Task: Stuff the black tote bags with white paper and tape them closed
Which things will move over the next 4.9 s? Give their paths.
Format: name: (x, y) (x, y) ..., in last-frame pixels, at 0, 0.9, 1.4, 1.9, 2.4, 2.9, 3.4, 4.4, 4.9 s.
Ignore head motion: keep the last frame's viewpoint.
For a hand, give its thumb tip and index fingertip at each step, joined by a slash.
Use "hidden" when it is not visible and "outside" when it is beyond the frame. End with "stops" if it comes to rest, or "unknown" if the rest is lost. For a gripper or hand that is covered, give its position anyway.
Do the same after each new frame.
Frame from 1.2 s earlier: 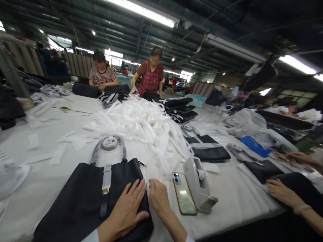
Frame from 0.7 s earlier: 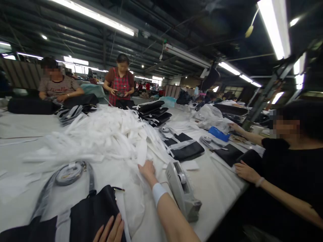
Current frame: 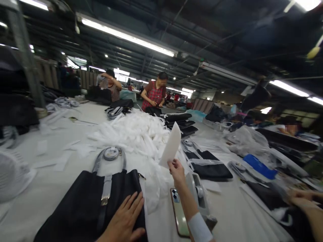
black tote bag: (93, 208) (93, 208) (116, 191) (118, 195) (120, 197) (114, 197) (116, 198) hidden hidden
white foam padding sheet: (171, 145) (86, 221) (23, 222) (46, 201) (67, 198) (34, 224) (50, 212) hidden hidden
left hand: (140, 225)/(145, 197) outside/(90, 220) (32, 216)/(43, 203) (47, 201)/(44, 210) (66, 204)/(62, 212) (21, 241)/outside (31, 239)/(45, 235) unknown
right hand: (169, 158)/(168, 158) (91, 198)/(111, 172) (51, 199)/(46, 201) (69, 192)/(69, 200) (66, 193)/(66, 199) (60, 192)/(60, 197) (60, 194)/(56, 200) unknown

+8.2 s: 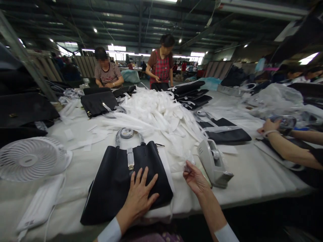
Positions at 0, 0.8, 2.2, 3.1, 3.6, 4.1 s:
long translucent white paper strip: (183, 158) (160, 149) (146, 171) (139, 171) (134, 173) (135, 173)
left hand: (156, 192)/(157, 173) (165, 192)/(162, 170) (110, 182)/(109, 172) (101, 173)/(101, 174) (87, 171)/(94, 175) (78, 177)/(81, 184)
right hand: (185, 161)/(189, 162) (145, 161)/(156, 165) (116, 175)/(122, 179) (101, 178)/(110, 180) (101, 178)/(98, 175) (100, 179)/(97, 174)

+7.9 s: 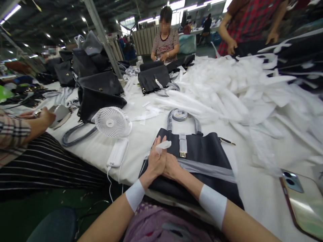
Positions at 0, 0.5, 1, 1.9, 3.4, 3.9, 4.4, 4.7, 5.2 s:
long translucent white paper strip: (193, 167) (186, 166) (188, 166) (187, 169) (184, 169) (176, 168) stops
left hand: (166, 146)/(166, 137) (173, 154)/(172, 142) (172, 159)/(175, 146) (176, 173)/(185, 165) (187, 191)/(193, 173) (185, 190)/(193, 177) stops
right hand: (156, 163)/(154, 156) (188, 147)/(189, 137) (179, 158)/(182, 150) (189, 168)/(191, 172) (193, 186)/(187, 171) outside outside outside outside

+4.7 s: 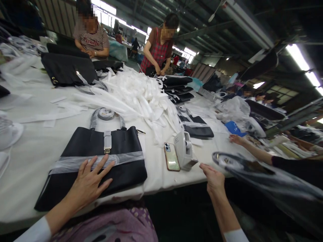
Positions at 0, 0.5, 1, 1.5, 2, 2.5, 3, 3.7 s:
long translucent white paper strip: (98, 162) (99, 162) (98, 159) (97, 158) (98, 157) (99, 157) (102, 157) (105, 157)
piece of clear tape: (198, 163) (194, 171) (197, 194) (104, 160) (113, 158) (115, 157) (119, 157) hidden
left hand: (109, 177)/(114, 162) (109, 177)/(114, 163) (109, 176)/(114, 162) (110, 176)/(112, 159) (109, 175)/(112, 159) (110, 172)/(110, 155) (110, 171)/(111, 155) (99, 163)/(101, 154)
right hand: (200, 163)/(202, 165) (197, 170)/(195, 172) (199, 193)/(198, 197) (104, 160)/(108, 166) (113, 154)/(121, 158) (114, 155)/(122, 157) (119, 155)/(131, 155) (130, 152)/(136, 153)

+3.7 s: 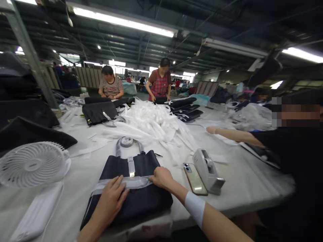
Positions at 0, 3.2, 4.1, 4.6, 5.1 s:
black tote bag: (129, 188) (233, 152) (238, 131) stops
long translucent white paper strip: (129, 183) (241, 154) (238, 130) stops
left hand: (125, 189)/(125, 180) (164, 111)/(163, 110) unknown
right hand: (150, 176)/(155, 177) (251, 179)/(246, 182) (244, 144)/(239, 146) (233, 187)/(246, 177) (223, 170)/(233, 160)

